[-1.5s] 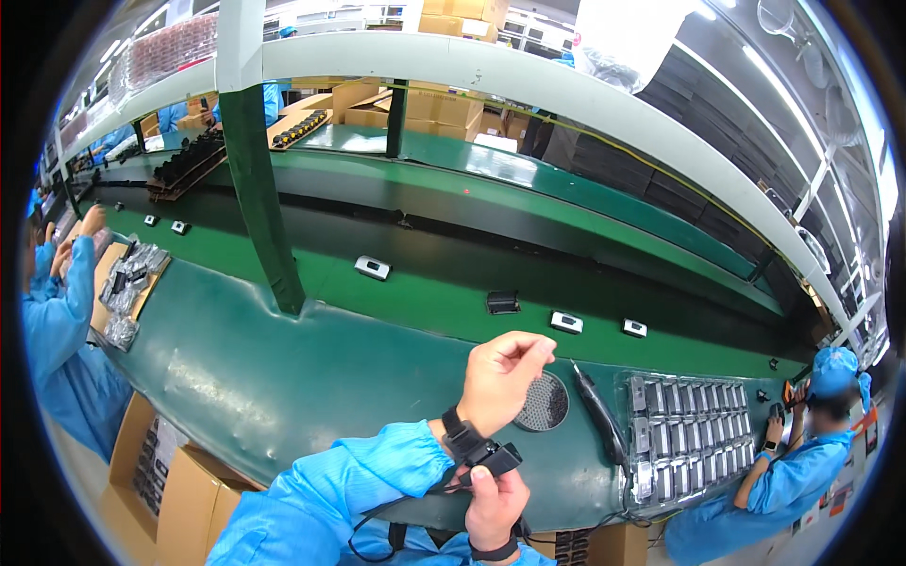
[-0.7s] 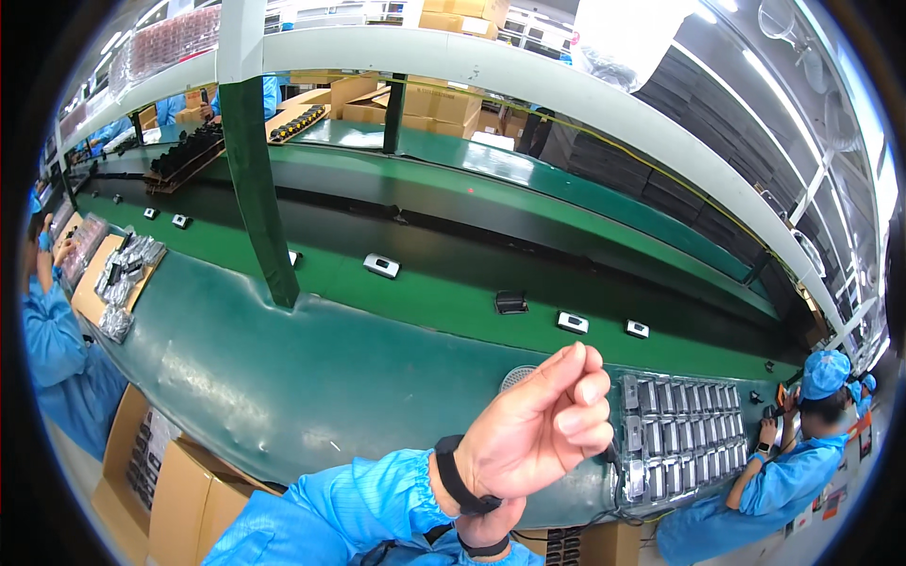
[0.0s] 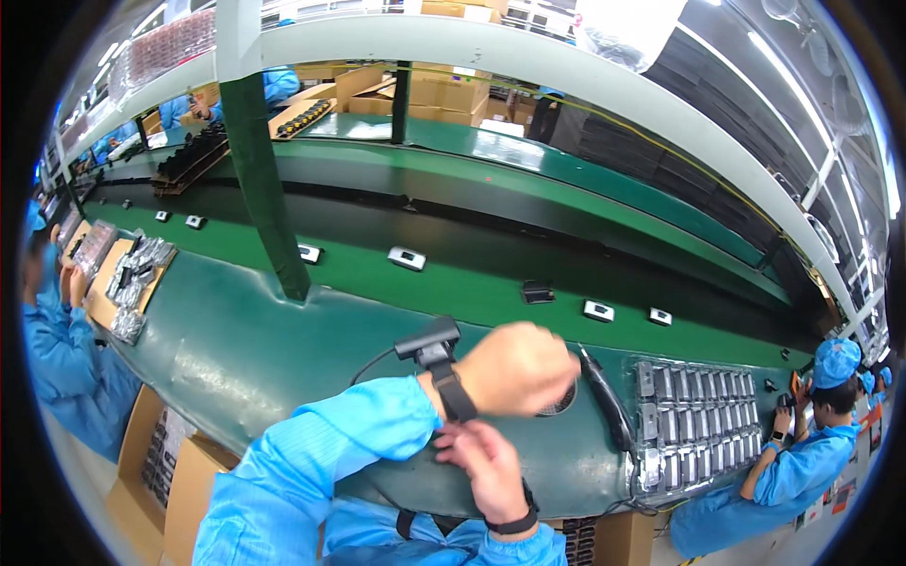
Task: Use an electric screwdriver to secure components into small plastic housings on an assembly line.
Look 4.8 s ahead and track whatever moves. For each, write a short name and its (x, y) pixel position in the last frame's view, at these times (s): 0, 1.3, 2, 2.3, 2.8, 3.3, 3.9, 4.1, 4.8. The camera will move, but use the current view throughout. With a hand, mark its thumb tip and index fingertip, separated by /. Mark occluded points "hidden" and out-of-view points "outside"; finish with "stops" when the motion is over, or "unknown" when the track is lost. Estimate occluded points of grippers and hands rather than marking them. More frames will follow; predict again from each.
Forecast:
left hand: (564, 379)/(557, 377) (326, 411)/(329, 401) (470, 464)/(484, 442) (469, 465)/(483, 452) (446, 424)/(436, 415) (459, 427)/(451, 419) (425, 361)/(419, 357) (420, 355)/(416, 349) (459, 331)/(464, 321)
right hand: (455, 441)/(450, 415) (395, 507)/(389, 483) (385, 451)/(380, 431) (397, 440)/(392, 417) (395, 498)/(387, 453) (410, 466)/(380, 436) (372, 427)/(393, 401) (369, 432)/(385, 420) (383, 426)/(392, 423)

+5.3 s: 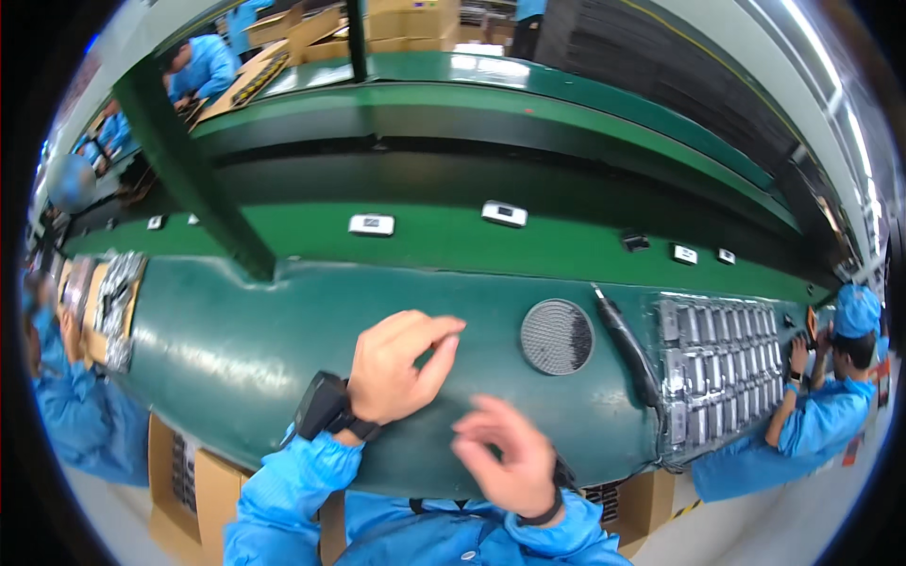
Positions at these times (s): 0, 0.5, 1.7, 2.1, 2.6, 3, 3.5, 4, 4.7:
black electric screwdriver: (627, 348) (627, 348) (681, 349) (661, 336) (658, 337) (646, 341) (624, 338) (617, 351) (569, 341)
small black and white plastic housing: (371, 225) (371, 225) (427, 236) (416, 236) (447, 385) (447, 356) (464, 378) (487, 391) (490, 394)
left hand: (447, 338)/(455, 318) (594, 365)/(622, 337) (414, 237)/(400, 217) (402, 255)/(406, 233) (447, 412)/(457, 388) (449, 397)/(457, 365) (450, 402)/(468, 381) (467, 421)/(497, 389) (471, 421)/(499, 390)
right hand: (479, 441)/(492, 399) (588, 425)/(594, 413) (701, 357)/(719, 333) (700, 368)/(686, 334) (656, 422)/(650, 359) (652, 406)/(632, 348) (646, 385)/(627, 345) (677, 398)/(652, 363) (612, 410)/(605, 369)

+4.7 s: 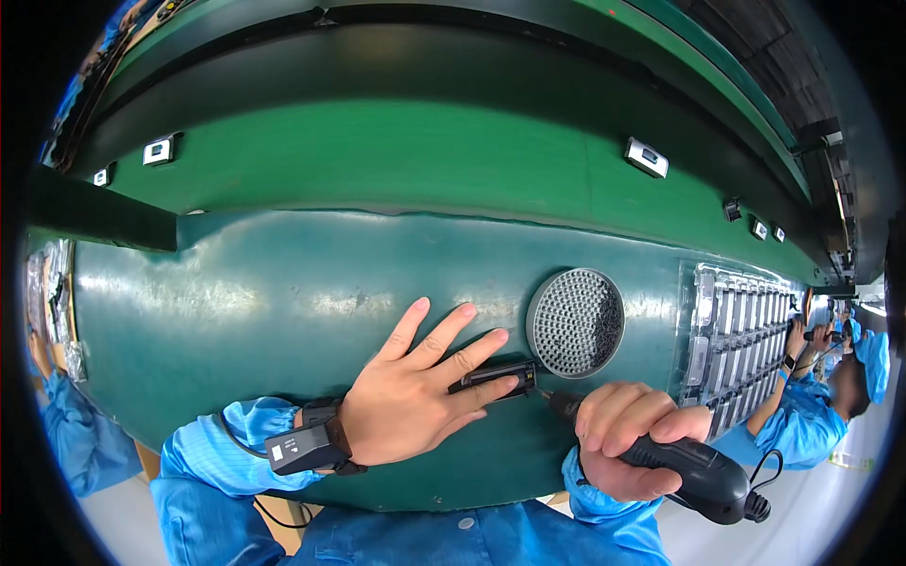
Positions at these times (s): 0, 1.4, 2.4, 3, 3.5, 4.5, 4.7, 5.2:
black electric screwdriver: (658, 453) (692, 385) (594, 464) (577, 473) (566, 475) (688, 384) (683, 371) (673, 373)
small black and white plastic housing: (495, 379) (493, 379) (491, 380) (492, 379) (486, 380) (472, 364) (471, 371) (469, 375)
left hand: (472, 418)/(509, 386) (460, 410)/(484, 355) (463, 405)/(483, 361) (458, 405)/(482, 360) (457, 407)/(478, 360) (449, 392)/(469, 335) (455, 398)/(477, 333) (454, 400)/(470, 350)
right hand: (666, 497)/(666, 427) (644, 364)/(674, 337) (572, 489)/(602, 418) (548, 514)/(589, 437) (543, 508)/(582, 434) (717, 387)/(712, 338) (693, 363)/(696, 324) (684, 343)/(686, 311)

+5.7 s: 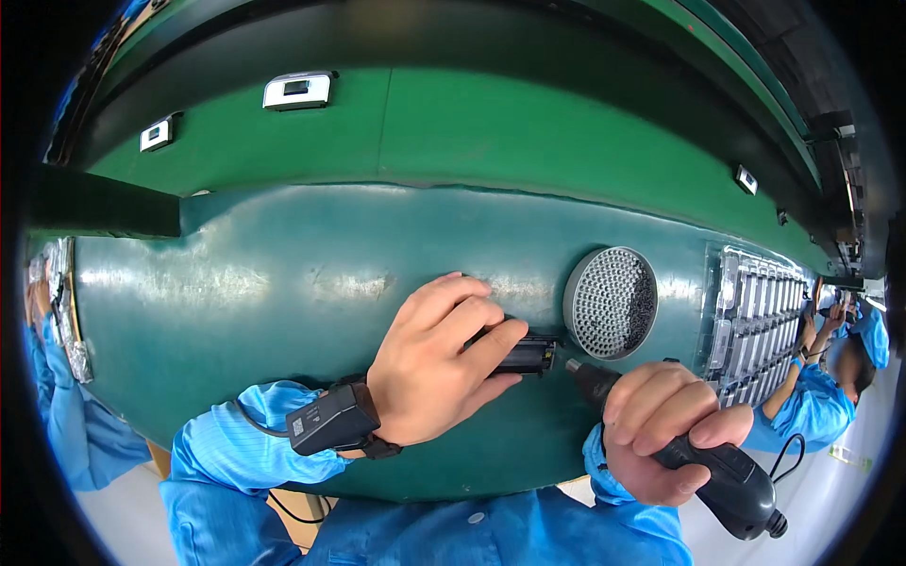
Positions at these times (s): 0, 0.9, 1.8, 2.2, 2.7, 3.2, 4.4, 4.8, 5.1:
black electric screwdriver: (677, 441) (668, 451) (716, 357) (711, 363) (638, 451) (616, 455) (723, 427) (720, 431) (708, 410)
small black and white plastic housing: (518, 355) (516, 356) (514, 352) (512, 355) (512, 351) (517, 351) (512, 108) stops
left hand: (497, 381)/(519, 333) (491, 379)/(512, 330) (480, 383)/(497, 334) (480, 383)/(495, 336) (483, 379)/(503, 330) (483, 383)/(505, 333) (551, 402)/(579, 370) (533, 385)/(544, 374) (520, 390)/(524, 387)
right hand: (697, 489)/(710, 425) (612, 454)/(661, 404) (723, 338)/(729, 304) (712, 346)/(718, 311) (658, 486)/(659, 411) (611, 479)/(615, 411) (760, 444)/(741, 404) (730, 442)/(713, 398) (744, 409)/(718, 383)

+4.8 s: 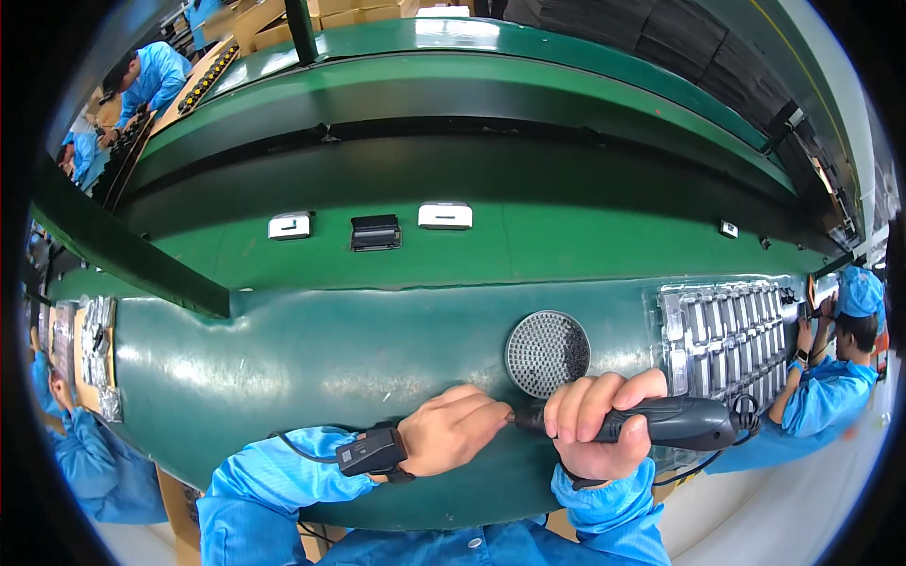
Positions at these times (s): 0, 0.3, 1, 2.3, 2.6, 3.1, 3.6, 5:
black electric screwdriver: (637, 422) (630, 410) (647, 410) (661, 413) (663, 428) (587, 451) (588, 457) (638, 390)
small black and white plastic housing: (290, 225) (290, 225) (290, 225) (350, 212) (443, 372) (453, 402) (450, 412) (460, 398)
left hand: (502, 425)/(507, 413) (492, 430)/(493, 426) (499, 429)/(504, 416) (348, 218)/(320, 200) (444, 402)/(457, 385) (459, 444)/(471, 423) (461, 451)/(479, 427) (466, 442)/(482, 404)
right hand: (646, 427)/(628, 398) (664, 402)/(636, 388) (683, 409)/(656, 391) (693, 409)/(667, 389) (698, 433)/(671, 405) (593, 491)/(582, 427) (602, 497)/(594, 435) (655, 390)/(656, 359)

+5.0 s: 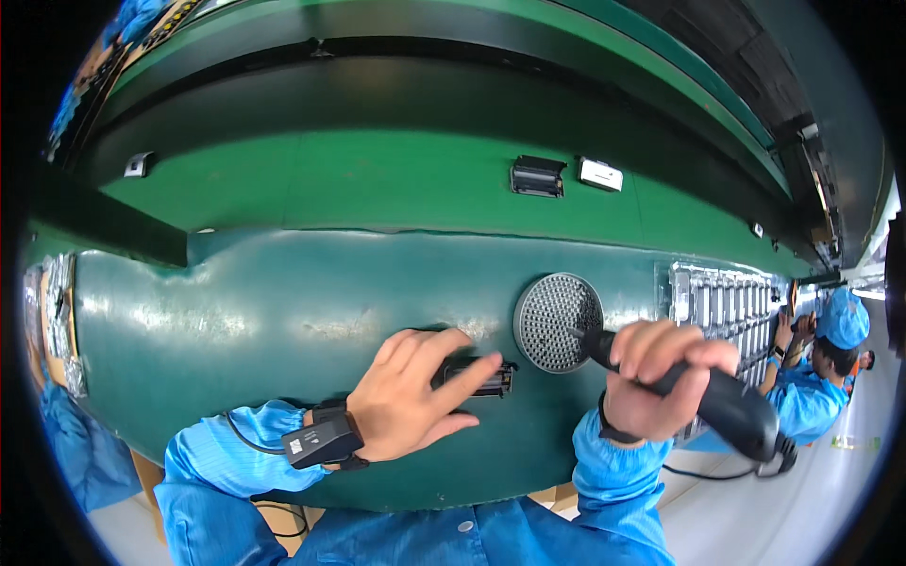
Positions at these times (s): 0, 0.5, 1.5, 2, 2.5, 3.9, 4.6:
black electric screwdriver: (679, 386) (664, 342) (581, 425) (561, 410) (550, 430) (619, 432) (528, 445)
small black and white plastic housing: (478, 376) (477, 373) (467, 376) (464, 378) (446, 378) stops
left hand: (466, 412)/(490, 374) (450, 415)/(464, 358) (458, 407)/(473, 364) (460, 407)/(473, 364) (449, 401)/(462, 361) (450, 408)/(466, 363) (445, 411)/(465, 364)
right hand: (701, 392)/(697, 355) (669, 322)/(667, 303) (612, 453)/(606, 396) (576, 434)/(570, 380) (483, 438)/(525, 393) (685, 463)/(667, 415) (511, 473)/(528, 413)

